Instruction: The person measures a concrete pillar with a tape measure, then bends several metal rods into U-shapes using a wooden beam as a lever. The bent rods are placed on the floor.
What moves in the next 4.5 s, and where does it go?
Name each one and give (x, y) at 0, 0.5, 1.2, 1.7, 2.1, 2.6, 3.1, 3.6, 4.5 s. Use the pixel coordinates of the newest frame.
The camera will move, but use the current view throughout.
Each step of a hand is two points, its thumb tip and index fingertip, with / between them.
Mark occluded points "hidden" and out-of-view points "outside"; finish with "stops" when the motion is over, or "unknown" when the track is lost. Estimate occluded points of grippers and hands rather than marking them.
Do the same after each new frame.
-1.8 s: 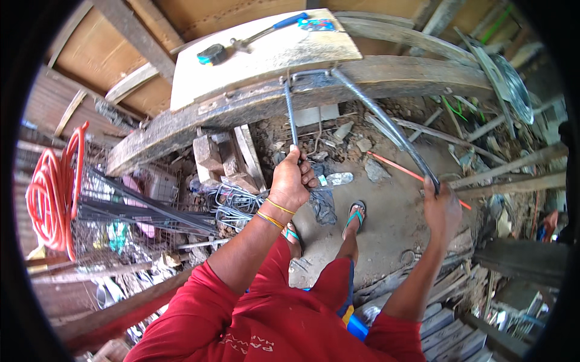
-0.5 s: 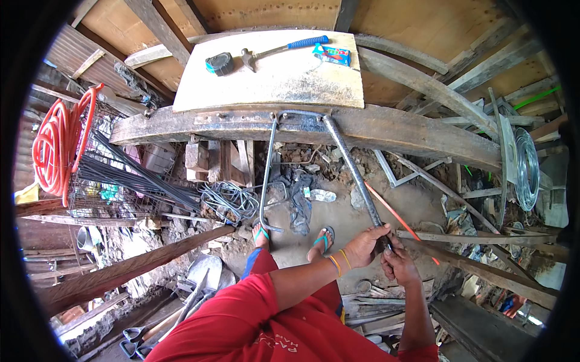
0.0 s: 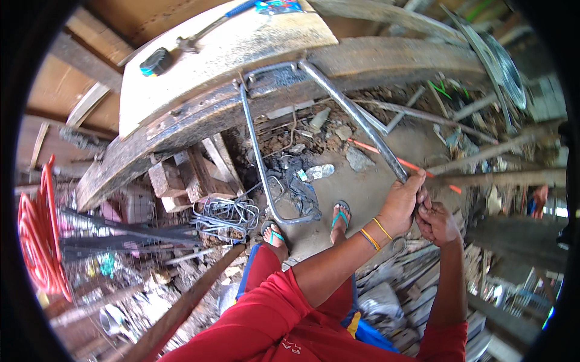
metal pipe lever: (361, 122) (319, 152) (355, 181) (352, 160) (354, 141) (298, 137) (374, 47) (368, 63) (369, 73)
steel rebar rod: (266, 69) (270, 69) (264, 59) (254, 61) (255, 58) (124, 142) (160, 144) (170, 137) (169, 125)
left hand: (420, 169)/(417, 188) (352, 220)/(345, 236) (254, 206)/(271, 214) (266, 152)/(272, 158) (262, 144)/(271, 141) (77, 154)/(95, 152) (163, 148)/(170, 148) (170, 146)/(181, 143) (167, 148)/(176, 151)
right hand: (419, 209)/(418, 219) (332, 252)/(331, 259) (393, 262)/(363, 282) (377, 265)/(383, 276) (384, 281)/(390, 277) (400, 200)/(419, 199) (441, 45)/(442, 34) (430, 64)/(429, 50) (427, 68)/(428, 61)

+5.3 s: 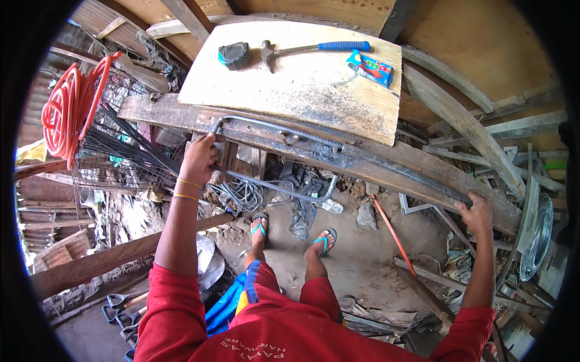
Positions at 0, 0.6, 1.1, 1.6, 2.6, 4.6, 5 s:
metal pipe lever: (412, 174) (413, 169) (421, 165) (371, 227) (354, 229) (302, 232) (303, 251)
steel rebar rod: (214, 133) (213, 134) (218, 130) (212, 139) (216, 135) (209, 145) (211, 140)
left hand: (212, 133)/(220, 140) (214, 131)/(217, 139) (218, 125)/(227, 131) (222, 122)/(228, 129) (359, 293)/(347, 301) (259, 235)/(261, 223) (214, 138)/(222, 145)
right hand: (457, 204)/(468, 200) (456, 203)/(467, 200) (469, 203)/(471, 210) (373, 297)/(378, 304) (334, 308)/(337, 311) (257, 304)/(258, 304) (261, 311)/(264, 314)

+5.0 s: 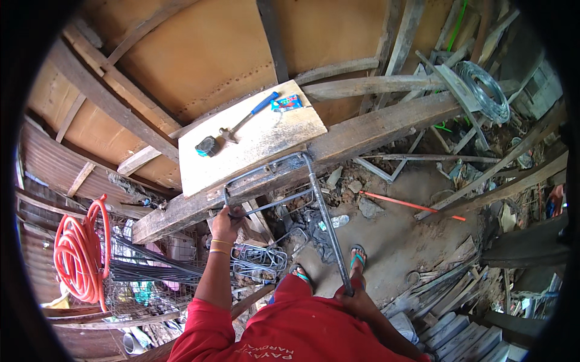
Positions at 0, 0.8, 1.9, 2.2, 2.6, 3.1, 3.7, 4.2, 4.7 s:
metal pipe lever: (330, 231) (337, 215) (365, 191) (354, 147) (334, 135) (395, 145) (377, 144) (366, 146) (363, 142)
steel rebar rod: (226, 200) (233, 199) (242, 198) (261, 254) (302, 250) (309, 249) (304, 254) (309, 253) (309, 253)
left hand: (225, 207)/(233, 208) (236, 204)/(238, 204) (221, 193)/(231, 186) (242, 238)/(259, 240) (285, 231)/(295, 240) (291, 231)/(300, 235) (286, 235)/(294, 240) stops
right hand: (337, 297)/(342, 300) (343, 282)/(350, 283) (399, 242)/(407, 248) (415, 178)/(423, 174) (387, 122)/(388, 112) (437, 153)/(444, 149) (418, 141)/(427, 137) (412, 140)/(422, 140) (407, 133)/(417, 134)

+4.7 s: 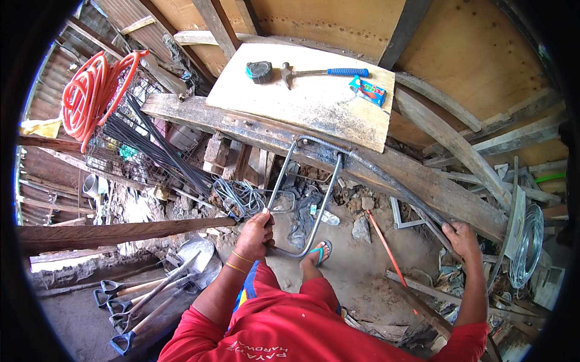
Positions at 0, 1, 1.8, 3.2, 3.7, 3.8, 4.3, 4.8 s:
metal pipe lever: (404, 190) (397, 186) (393, 188) (374, 215) (346, 231) (345, 232) (345, 225) (319, 218)
left hand: (267, 211)/(269, 222) (262, 209)/(268, 221) (263, 209)/(265, 221) (273, 200)/(273, 215) (274, 267)/(288, 266) (305, 291)/(319, 285) (340, 289)/(328, 295) (295, 280)/(287, 284)
right hand: (445, 224)/(452, 231) (441, 213)/(449, 221) (434, 220)/(441, 226) (373, 275)/(382, 289) (328, 291)/(337, 295) (326, 296)/(336, 297) (312, 304)/(316, 304) (270, 279)/(275, 279)

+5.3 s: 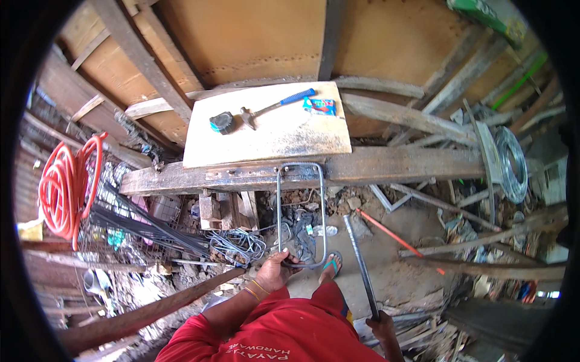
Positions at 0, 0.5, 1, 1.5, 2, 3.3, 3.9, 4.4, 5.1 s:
metal pipe lever: (362, 267) (364, 219) (348, 245) (345, 260) (321, 257) (355, 279) (351, 292) (349, 285) (376, 223)
steel rebar rod: (292, 264) (300, 270) (247, 296) (231, 260) (231, 254) stops
steel rebar rod: hidden hidden hidden hidden (142, 239) (190, 211) (213, 172) (220, 176) (223, 173)
left hand: (284, 249)/(291, 255) (275, 253)/(286, 268) (222, 299)/(235, 294) (212, 256)/(215, 258) (142, 235)/(142, 241) (97, 204)/(103, 201) (137, 165)/(140, 168) (153, 168)/(156, 170) (204, 173)/(204, 167)
right hand: (366, 321)/(374, 321) (396, 262)/(402, 260) (391, 268)/(397, 264) (371, 265)/(378, 260) (328, 257)/(338, 253) (366, 308)/(372, 310) (348, 328)/(352, 332) (341, 330)/(344, 335) (390, 274)/(398, 279)

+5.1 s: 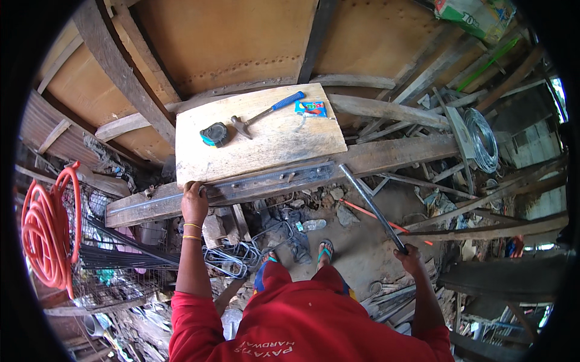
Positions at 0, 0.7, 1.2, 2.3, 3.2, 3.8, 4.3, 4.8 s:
metal pipe lever: (374, 210) (390, 175) (375, 169) (368, 166) (350, 222) (346, 217) (334, 223) (330, 233)
left hand: (202, 190)/(200, 184) (194, 196)/(189, 190) (196, 196)/(190, 190) (328, 202)/(330, 194) (367, 268)/(369, 264) (375, 256)/(374, 261) (342, 277)/(336, 284) (232, 223)/(228, 212)
right hand: (396, 252)/(403, 255) (426, 189)/(430, 187) (416, 169)/(418, 166) (408, 169)/(411, 160) (361, 282)/(371, 279) (367, 280)/(371, 279) (319, 302)/(325, 296) (329, 296)/(332, 297)

